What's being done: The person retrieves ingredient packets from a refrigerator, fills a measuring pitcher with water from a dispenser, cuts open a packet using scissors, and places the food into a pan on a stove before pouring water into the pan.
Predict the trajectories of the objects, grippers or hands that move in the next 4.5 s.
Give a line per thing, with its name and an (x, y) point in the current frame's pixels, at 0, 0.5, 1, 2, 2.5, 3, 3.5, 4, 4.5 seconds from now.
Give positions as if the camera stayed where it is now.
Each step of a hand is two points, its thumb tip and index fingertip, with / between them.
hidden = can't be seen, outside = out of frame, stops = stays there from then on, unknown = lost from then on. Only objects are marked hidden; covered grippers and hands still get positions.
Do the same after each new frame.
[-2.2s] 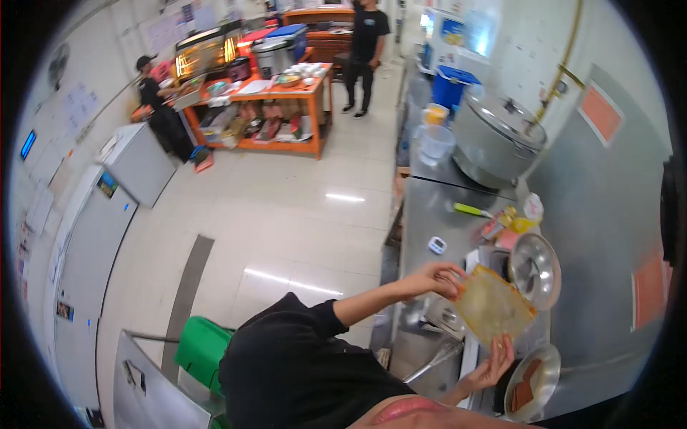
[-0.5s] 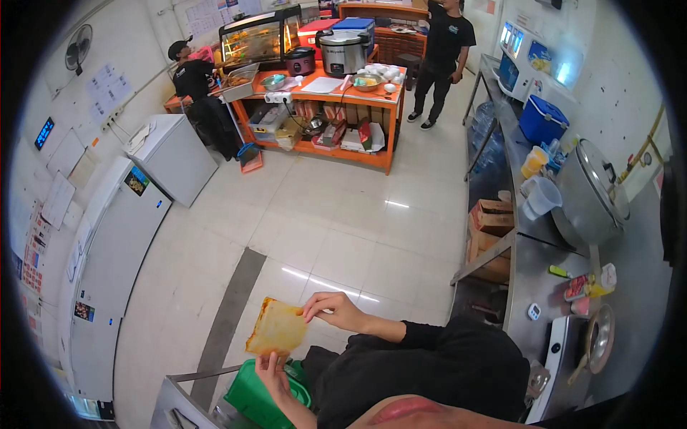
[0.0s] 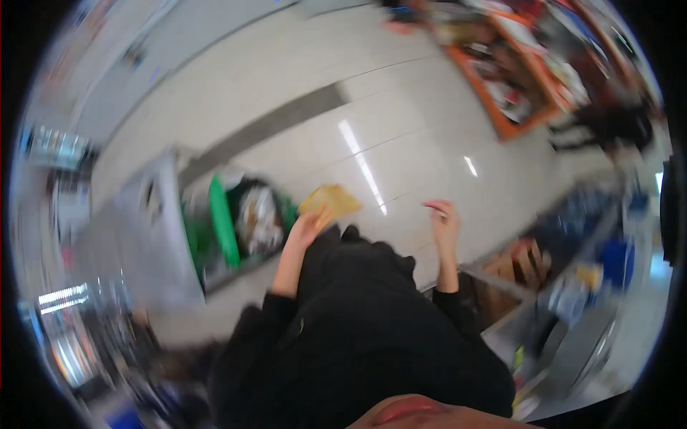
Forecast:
orange-stained empty plastic packet: (328, 203) (248, 222) hidden hidden hidden hidden hidden hidden hidden
large clear measuring pitcher: (567, 304) (567, 304) (567, 304) (567, 304) (567, 304) (567, 304) (569, 315) (543, 379) outside
left hand: (314, 215)/(320, 206) (263, 237)/(261, 235) (311, 252)/(308, 251) (398, 214)/(400, 212) (575, 274)/(572, 273) (590, 295)/(582, 295) (589, 305)/(584, 306) (568, 380)/(564, 379) outside
right hand: (435, 211)/(428, 208) (419, 261)/(418, 260) (414, 284)/(415, 287) (344, 295)/(338, 296) (425, 314)/(425, 312) (411, 289)/(407, 291) (435, 326)/(436, 322) (372, 416)/(371, 418) (335, 424)/(330, 427)

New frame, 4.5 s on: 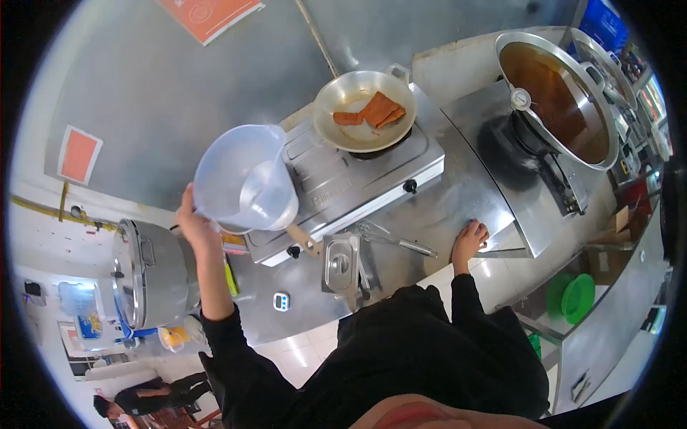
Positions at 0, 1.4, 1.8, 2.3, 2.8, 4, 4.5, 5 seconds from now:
large clear measuring pitcher: (246, 180) (308, 138) (307, 137) (311, 124) (332, 116) (283, 57) (177, 353) outside
left hand: (186, 187)/(198, 181) (295, 94)/(291, 108) (300, 90)/(295, 104) (311, 77)/(302, 92) (344, 70)/(330, 85) (299, 101)/(285, 106) (159, 378)/(173, 379) outside
right hand: (468, 229)/(475, 221) (468, 226)/(476, 219) (469, 226)/(476, 219) (468, 226)/(476, 218) (469, 226)/(477, 219) (467, 225)/(473, 220) (431, 241)/(433, 232) (304, 348)/(304, 345)

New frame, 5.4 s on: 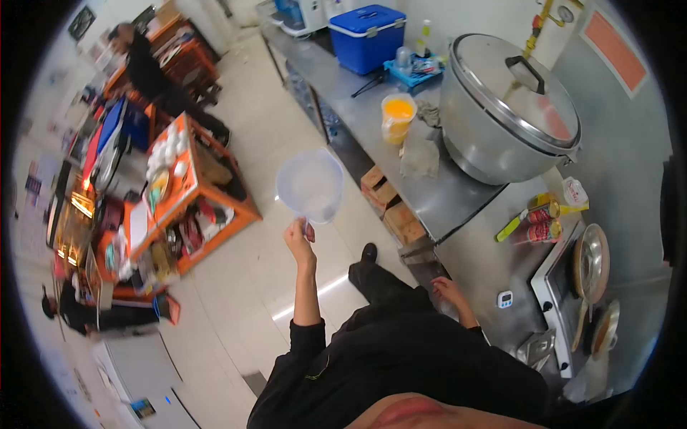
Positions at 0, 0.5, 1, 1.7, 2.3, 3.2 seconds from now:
large clear measuring pitcher: (310, 187) (361, 90) (378, 70) (378, 70) (378, 70) hidden
clear empty plastic bag: (420, 158) (420, 158) (420, 158) (410, 144) (400, 69) (377, 377)
left hand: (301, 217)/(307, 232) (342, 93)/(342, 100) (359, 92)/(359, 93) (374, 106)/(375, 109) (376, 50)/(377, 50) (401, 391)/(400, 392)
right hand: (435, 283)/(432, 284) (407, 227)/(403, 225) (399, 128)/(397, 129) (414, 127)/(424, 130) (396, 46)/(409, 45) (321, 403)/(337, 413)

